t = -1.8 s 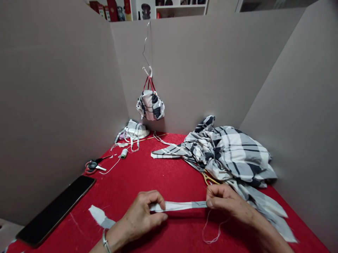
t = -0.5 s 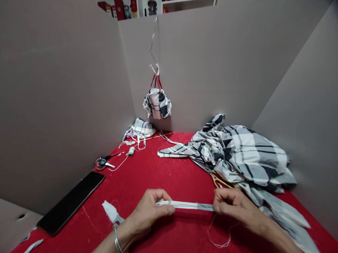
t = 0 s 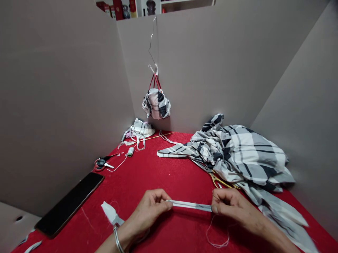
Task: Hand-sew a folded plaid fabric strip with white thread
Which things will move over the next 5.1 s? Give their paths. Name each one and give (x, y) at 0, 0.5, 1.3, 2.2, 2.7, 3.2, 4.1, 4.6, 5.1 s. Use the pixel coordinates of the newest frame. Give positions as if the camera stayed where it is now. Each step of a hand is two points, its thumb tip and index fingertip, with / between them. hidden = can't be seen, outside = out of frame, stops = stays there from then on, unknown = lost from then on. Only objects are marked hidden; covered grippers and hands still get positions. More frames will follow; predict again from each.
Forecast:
folded plaid fabric strip: (181, 204) (179, 207) (176, 202) (173, 196) (172, 193) (169, 195) (173, 203) (175, 202) (177, 200)
needle with white thread: (210, 238) (207, 236) (208, 236) (210, 231) (210, 228) (203, 226) (205, 235) stops
left hand: (175, 202)/(171, 205) (169, 205)/(171, 203) (160, 200)/(164, 200) (158, 194)/(160, 196) (157, 191)/(158, 194) (155, 194)/(157, 191) (165, 202)/(165, 197) (164, 203)/(154, 204) (168, 197)/(170, 198)
right hand: (214, 207)/(220, 212) (213, 209)/(216, 213) (215, 213)/(208, 214) (206, 207)/(202, 205) (211, 204)/(211, 207) (204, 199)/(209, 210) (206, 201)/(211, 211) (207, 202)/(213, 208) (208, 200)/(214, 206)

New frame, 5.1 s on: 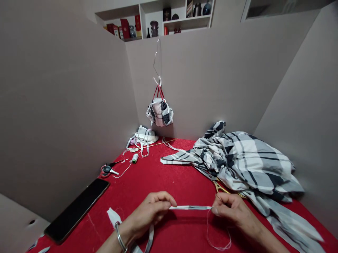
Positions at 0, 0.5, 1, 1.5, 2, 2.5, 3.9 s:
folded plaid fabric strip: (182, 207) (182, 207) (184, 215) (187, 210) (187, 207) (187, 208) (189, 205)
left hand: (173, 203)/(175, 205) (175, 203)/(174, 210) (177, 216)/(178, 220) (179, 208)/(179, 209) (183, 205)/(181, 210) (181, 203)/(184, 208) (183, 200)/(179, 204)

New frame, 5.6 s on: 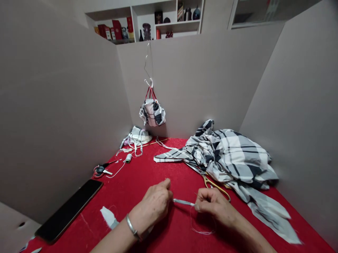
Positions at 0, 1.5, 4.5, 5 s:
folded plaid fabric strip: (178, 201) (186, 202) (180, 206) (178, 201)
needle with white thread: (196, 230) (198, 227) (198, 234) (186, 211)
right hand: (199, 206)/(201, 208) (200, 203)/(203, 206) (200, 223)/(206, 238) (183, 209)/(184, 218)

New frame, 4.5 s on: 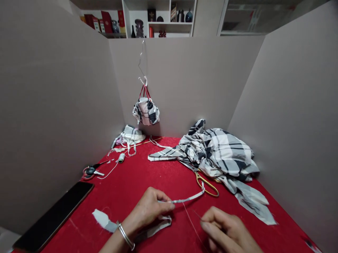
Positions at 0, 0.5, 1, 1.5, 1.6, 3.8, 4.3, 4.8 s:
folded plaid fabric strip: (176, 202) (174, 197) (174, 197) (175, 196) (175, 196) (171, 197) (169, 195) (166, 197)
needle with white thread: (194, 225) (182, 206) (180, 202) (179, 201) (179, 201) hidden (185, 225) (180, 218)
left hand: (176, 205)/(174, 209) (171, 197)/(172, 203) (171, 198)/(173, 204) (171, 198)/(174, 205) (172, 198)/(175, 206) (169, 195)/(169, 199) (167, 193)/(166, 202) (170, 200)/(168, 197)
right hand: (196, 215)/(201, 228) (179, 204)/(179, 213) (178, 206)/(177, 214) stops

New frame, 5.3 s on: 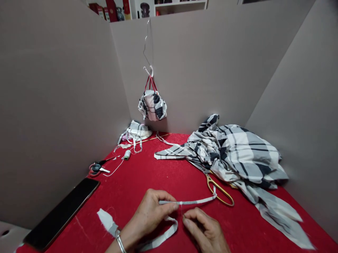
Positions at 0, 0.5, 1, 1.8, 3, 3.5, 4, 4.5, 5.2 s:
folded plaid fabric strip: (174, 203) (175, 204) (176, 206) (176, 205) (181, 206) (187, 212) (191, 210) (191, 222) (197, 222)
needle with white thread: (182, 213) (182, 213) (183, 222) (182, 221) (188, 228) (190, 231) (199, 236) (199, 243) (201, 246)
left hand: (178, 206)/(179, 208) (178, 207)/(179, 208) (181, 210)/(181, 210) (178, 207)/(179, 210) (182, 206)/(185, 211) (188, 213)/(188, 222) (186, 211)/(189, 219) (189, 224)/(193, 229) (188, 226)/(190, 233)
right hand: (186, 219)/(185, 226) (188, 220)/(183, 223) (187, 219)/(183, 223) (189, 219)/(184, 224) (189, 219)/(183, 215) (189, 219)/(187, 227) (195, 211)/(192, 196) (195, 204)/(196, 217) (197, 196)/(198, 211)

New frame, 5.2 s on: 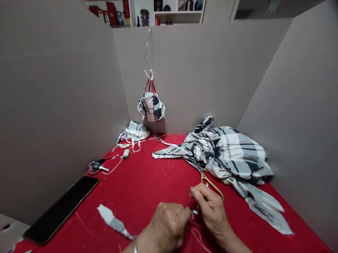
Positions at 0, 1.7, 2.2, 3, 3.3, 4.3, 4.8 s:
folded plaid fabric strip: (193, 212) (178, 203) (176, 198) (176, 197) (172, 197) (171, 194) (180, 204)
needle with white thread: (196, 231) (191, 235) (189, 231) (195, 233) (196, 234) (186, 220) (197, 227)
left hand: (185, 215)/(187, 222) (178, 203)/(178, 206) (175, 199)/(175, 206) (169, 196)/(172, 201) (171, 204)/(174, 196) (163, 196)/(171, 192) (182, 213)/(183, 205)
right hand: (193, 189)/(194, 202) (228, 204)/(225, 205) (210, 190)/(207, 193) (215, 187)/(213, 191) (215, 186)/(214, 190) (186, 198)/(185, 204) (198, 192)/(194, 195)

